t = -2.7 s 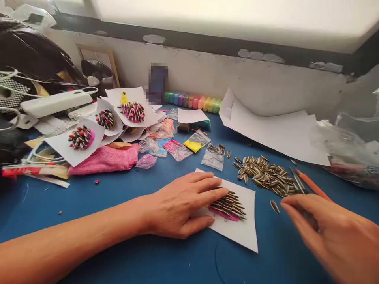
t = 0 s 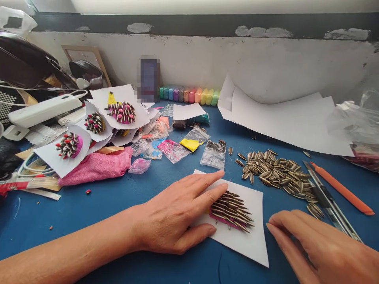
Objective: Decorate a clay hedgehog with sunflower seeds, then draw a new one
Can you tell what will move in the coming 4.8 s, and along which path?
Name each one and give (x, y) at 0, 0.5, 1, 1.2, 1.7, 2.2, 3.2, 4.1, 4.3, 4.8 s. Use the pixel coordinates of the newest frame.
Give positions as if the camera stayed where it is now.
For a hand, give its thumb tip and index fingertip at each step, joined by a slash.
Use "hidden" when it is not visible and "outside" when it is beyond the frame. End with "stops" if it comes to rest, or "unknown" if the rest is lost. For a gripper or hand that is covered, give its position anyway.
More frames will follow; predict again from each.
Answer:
small bag of yellow clay: (194, 140) (194, 140) (194, 140) (194, 140) (194, 140) (201, 140) (233, 188) (233, 187) (232, 184) (228, 188)
left hand: (212, 231)/(232, 188) (209, 234)/(231, 183) (198, 187)/(220, 173) (197, 185)/(219, 173) (194, 181)/(207, 173) (194, 153)/(196, 153) (236, 183)/(234, 180) (240, 185)/(227, 183) (234, 190)/(226, 181) (236, 194)/(226, 191)

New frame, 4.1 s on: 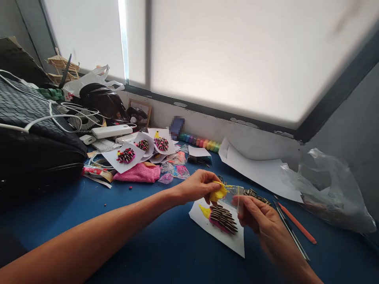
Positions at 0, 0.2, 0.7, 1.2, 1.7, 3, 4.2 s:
small bag of yellow clay: (226, 194) (225, 193) (223, 196) (225, 196) (227, 194) (219, 181) hidden
small bag of magenta clay: (182, 171) (182, 171) (182, 171) (182, 171) (182, 171) (182, 171) (226, 193)
left hand: (229, 187)/(223, 191) (227, 191)/(222, 191) (227, 194)/(222, 195) (222, 198)/(225, 194) (232, 195)/(224, 190) (215, 174)/(212, 179) (227, 184)/(233, 179)
right hand: (241, 196)/(234, 206) (238, 198)/(232, 206) (237, 198)/(230, 202) (231, 202)/(230, 208) (236, 200)/(246, 210) (244, 194)/(243, 193) (238, 197)/(230, 196)

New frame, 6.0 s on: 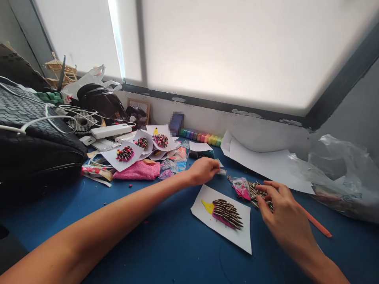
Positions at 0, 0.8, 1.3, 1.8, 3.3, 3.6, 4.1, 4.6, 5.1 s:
small bag of black clay: (219, 167) (250, 187) (245, 186) (254, 194) (250, 192) (250, 193) (256, 196) (251, 194) (241, 194)
left hand: (219, 170)/(220, 174) (245, 192)/(246, 194) (244, 185)/(243, 187) (256, 197)/(258, 186) (248, 189)/(247, 187) (250, 193)/(249, 184) (257, 194)/(251, 182) (261, 189)/(247, 191) (254, 195)/(234, 193)
right hand: (257, 193)/(253, 190) (245, 191)/(244, 197) (249, 189)/(250, 197) (249, 191)/(259, 208) (250, 188)/(252, 187) (250, 189)/(252, 187) (254, 193)/(259, 191) (250, 192)/(252, 189) (245, 194)/(239, 190)

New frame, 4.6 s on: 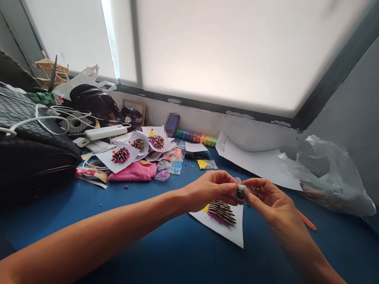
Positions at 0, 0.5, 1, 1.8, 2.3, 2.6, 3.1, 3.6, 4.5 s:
small bag of black clay: (242, 192) (231, 191) (228, 197) (229, 196) (227, 199) (228, 195) (208, 174) (198, 172) (198, 169)
left hand: (250, 187)/(239, 189) (243, 192)/(226, 191) (239, 188)/(224, 190) (238, 195)/(230, 194) (237, 198)/(227, 195) (237, 194)/(227, 194) (211, 176)/(210, 172) (196, 170)/(199, 163) (233, 181)/(227, 192)
right hand: (241, 189)/(243, 187) (236, 192)/(231, 189) (234, 197)/(231, 191) (233, 200)/(226, 194) (233, 204)/(230, 201) (237, 200)/(232, 196) (250, 186)/(245, 185) (237, 187)/(234, 193) (231, 193)/(231, 189)

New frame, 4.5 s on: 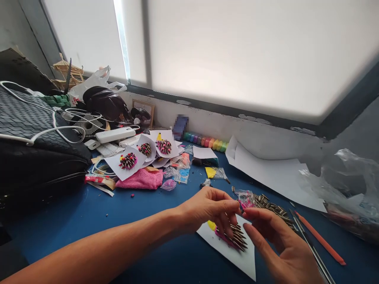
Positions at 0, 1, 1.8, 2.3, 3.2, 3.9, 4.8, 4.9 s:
tiny piece of black clay: (241, 209) (241, 211) (243, 214) (244, 216) (241, 220) hidden hidden hidden
left hand: (247, 207)/(238, 216) (247, 209)/(242, 227) (255, 207)/(264, 236) (251, 217)/(245, 231) (250, 221)/(243, 232) (237, 214)/(239, 217) (223, 197)/(218, 201) (217, 200)/(214, 204)

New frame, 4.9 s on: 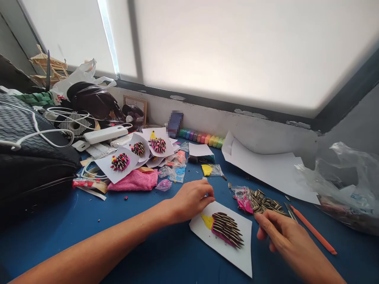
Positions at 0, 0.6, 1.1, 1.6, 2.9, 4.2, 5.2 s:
paper card with clay and seed hedgehog: (224, 232) (220, 227) (220, 227) (225, 216) stops
left hand: (213, 199)/(211, 203) (206, 199)/(204, 204) (204, 200)/(203, 202) (204, 200)/(203, 203) (203, 205)/(202, 208) (203, 206)/(203, 211) (204, 206)/(204, 211)
right hand: (250, 213)/(258, 236) (249, 217)/(253, 232) (242, 212)/(242, 221) (232, 187)/(234, 189) (239, 220)/(237, 217) (231, 228)/(229, 238) (227, 234)/(228, 247)

